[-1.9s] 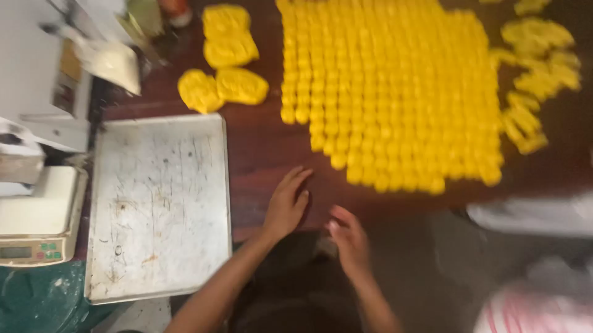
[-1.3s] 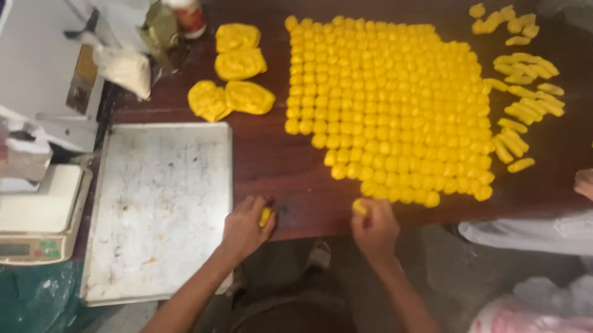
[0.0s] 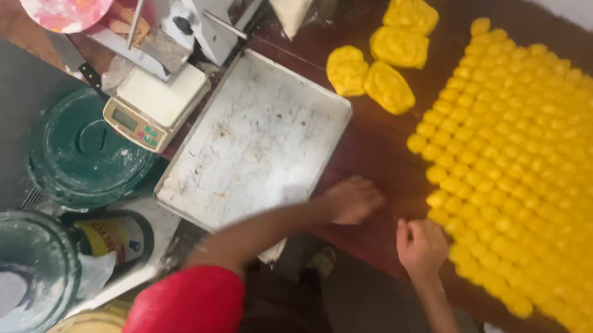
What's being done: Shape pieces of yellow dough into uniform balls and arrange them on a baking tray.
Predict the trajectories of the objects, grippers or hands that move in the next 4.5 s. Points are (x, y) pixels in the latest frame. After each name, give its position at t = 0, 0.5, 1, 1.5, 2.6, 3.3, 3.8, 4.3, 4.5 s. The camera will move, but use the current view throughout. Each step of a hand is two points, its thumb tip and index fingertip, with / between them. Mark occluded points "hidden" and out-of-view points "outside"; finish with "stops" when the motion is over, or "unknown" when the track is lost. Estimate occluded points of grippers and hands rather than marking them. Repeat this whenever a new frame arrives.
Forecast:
yellow dough ball: hidden hidden hidden hidden (353, 207) (254, 65) (268, 57) stops
yellow dough ball: hidden hidden hidden hidden (412, 240) (286, 103) (282, 68) (270, 50) (272, 58)
left hand: (371, 213)/(376, 205) (395, 204)/(396, 196) (385, 206)/(386, 196) (375, 194)/(377, 187) (352, 217)/(359, 205) (247, 71)/(246, 57) (262, 63)/(265, 43) (258, 63)/(256, 33) (258, 62)/(263, 38)
right hand: (401, 224)/(409, 236) (402, 205)/(410, 217) (398, 215)/(407, 231) (406, 219)/(416, 229) (404, 243)/(421, 230) (280, 107)/(285, 93) (276, 72)/(286, 55) (266, 64)/(275, 36) (269, 66)/(276, 48)

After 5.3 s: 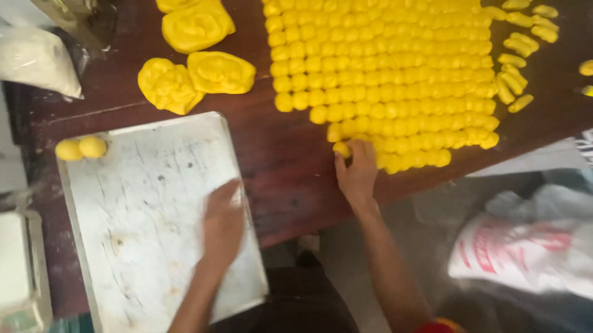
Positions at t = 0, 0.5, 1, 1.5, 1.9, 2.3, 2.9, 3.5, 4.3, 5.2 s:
yellow dough ball: (335, 132) (314, 184) hidden hidden hidden hidden hidden hidden (281, 191) (179, 160)
yellow dough ball: (342, 149) (386, 216) hidden hidden hidden hidden hidden hidden (344, 184) (94, 133)
left hand: (239, 203)/(237, 187) (327, 189)/(319, 179) (288, 202)/(290, 194) (298, 188)/(298, 179) (307, 180)/(305, 170) (312, 183)/(312, 175) (295, 178)/(293, 175) (300, 174)/(296, 168) (281, 199)/(281, 187) (94, 138)/(67, 115)
right hand: (340, 153)/(352, 144) (388, 221)/(386, 212) (330, 194)/(338, 194) (327, 184)/(341, 186) (323, 180)/(338, 184) (324, 172)/(333, 174) (323, 181)/(330, 178) (311, 182)/(327, 183) (343, 189)/(341, 174) (132, 165)/(138, 126)

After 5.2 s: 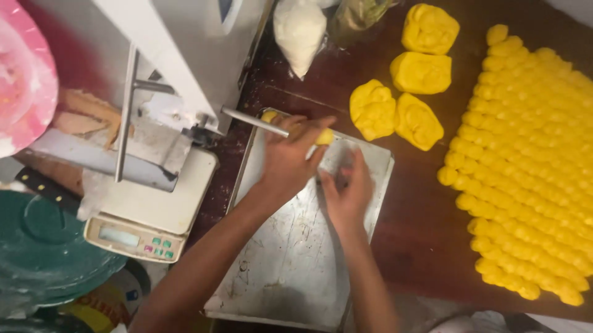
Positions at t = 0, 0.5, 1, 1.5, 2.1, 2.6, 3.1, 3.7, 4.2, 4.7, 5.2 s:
yellow dough ball: (341, 178) (308, 136) (311, 135) (310, 141) stops
yellow dough ball: (323, 137) (324, 139) (330, 150) stops
yellow dough ball: hidden hidden (529, 279) outside hidden hidden hidden hidden hidden hidden hidden
left hand: (327, 145)/(330, 119) (307, 143)/(312, 124) (324, 164)/(336, 130) (490, 254)/(510, 246) (412, 252)/(408, 244) (409, 267)/(415, 257) (429, 247)/(429, 240) (411, 265)/(418, 257) (421, 252)/(425, 245) (423, 251)/(423, 248) (429, 248)/(429, 242)
right hand: (322, 173)/(356, 149) (319, 148)/(330, 131) (408, 227)/(427, 210) outside/(534, 330) (441, 287)/(451, 287) (453, 260)/(461, 263) (458, 259)/(464, 268) (464, 275)/(465, 271) (456, 256)/(467, 262) (462, 245)/(471, 253) (458, 226)/(465, 237)

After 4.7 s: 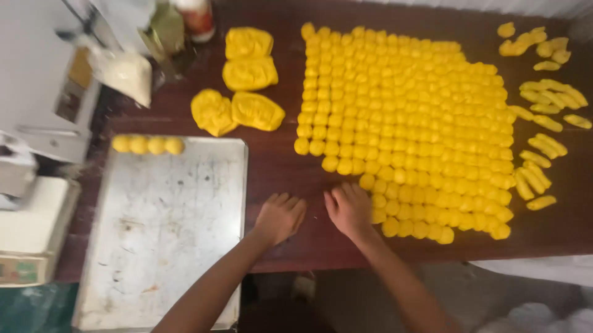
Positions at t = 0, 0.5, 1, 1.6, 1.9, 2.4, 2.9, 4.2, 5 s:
yellow dough ball: hidden hidden hidden (262, 221) (176, 202) (146, 113) hidden (190, 138) (190, 138)
yellow dough ball: hidden hidden hidden (334, 209) (205, 155) (179, 134) (203, 130) (205, 139) (205, 139)
left hand: (303, 213)/(301, 210) (309, 209)/(307, 204) (305, 205)/(306, 197) (271, 222)/(269, 207) (179, 213)/(186, 198) (162, 137)/(150, 113) (204, 143)/(200, 118) (343, 207)/(341, 200) (315, 218)/(319, 204)
right hand: (327, 193)/(337, 199) (318, 177)/(328, 185) (315, 190)/(324, 195) (336, 205)/(338, 196) (205, 162)/(207, 143) (186, 140)/(183, 116) (218, 167)/(230, 149) (413, 307)/(409, 300) (337, 195)/(345, 199)

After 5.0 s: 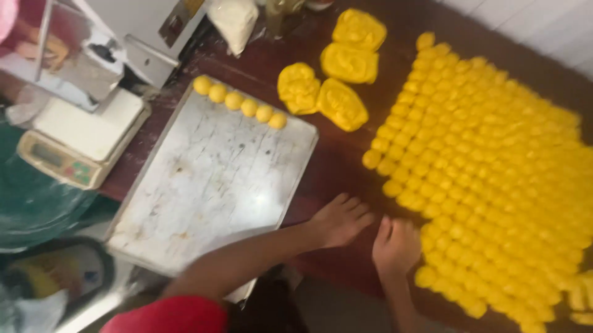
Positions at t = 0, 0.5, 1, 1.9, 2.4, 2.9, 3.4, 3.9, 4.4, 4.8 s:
yellow dough ball: hidden hidden hidden hidden hidden hidden (318, 220) (232, 152) (266, 128) (293, 109)
yellow dough ball: hidden hidden hidden hidden hidden hidden (376, 251) (294, 116) (321, 124) (312, 121)
left hand: (357, 235)/(365, 223) (371, 222)/(372, 210) (366, 206)/(366, 201) (367, 220)/(373, 213) (360, 225)/(367, 217) (350, 216)/(354, 207) (320, 227)/(325, 205) (230, 164)/(233, 145) (314, 130)/(323, 113) (278, 109)/(292, 97)
right hand: (385, 219)/(390, 227) (381, 219)/(388, 229) (380, 208)/(385, 220) (383, 223)/(387, 231) (377, 218)/(385, 225) (379, 239)/(386, 240) (368, 254)/(384, 244) (289, 122)/(299, 109) (320, 144)/(336, 131) (307, 125)/(318, 110)

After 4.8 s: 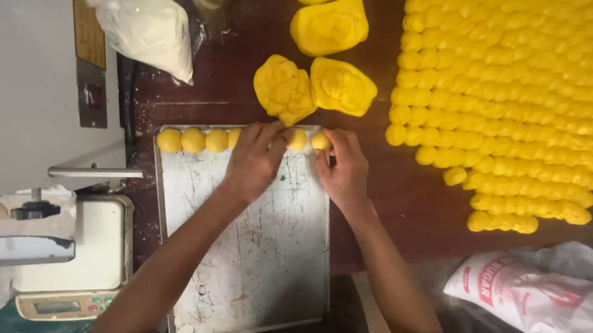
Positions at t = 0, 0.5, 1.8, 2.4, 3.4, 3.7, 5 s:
yellow dough ball: (296, 140) (297, 136) (294, 155) stops
yellow dough ball: (321, 141) (311, 137) (314, 156) stops
left hand: (279, 147)/(290, 128) (288, 151)/(294, 125) (372, 239)/(371, 228) (396, 221)/(397, 211) (395, 216)/(396, 212) (395, 209)/(400, 202) (384, 217)/(387, 213)
right hand: (317, 149)/(326, 130) (313, 149)/(324, 124) (442, 254)/(454, 249) (413, 206)/(421, 215) (431, 229)/(439, 233) (432, 199)/(442, 208) (435, 227)/(437, 227)

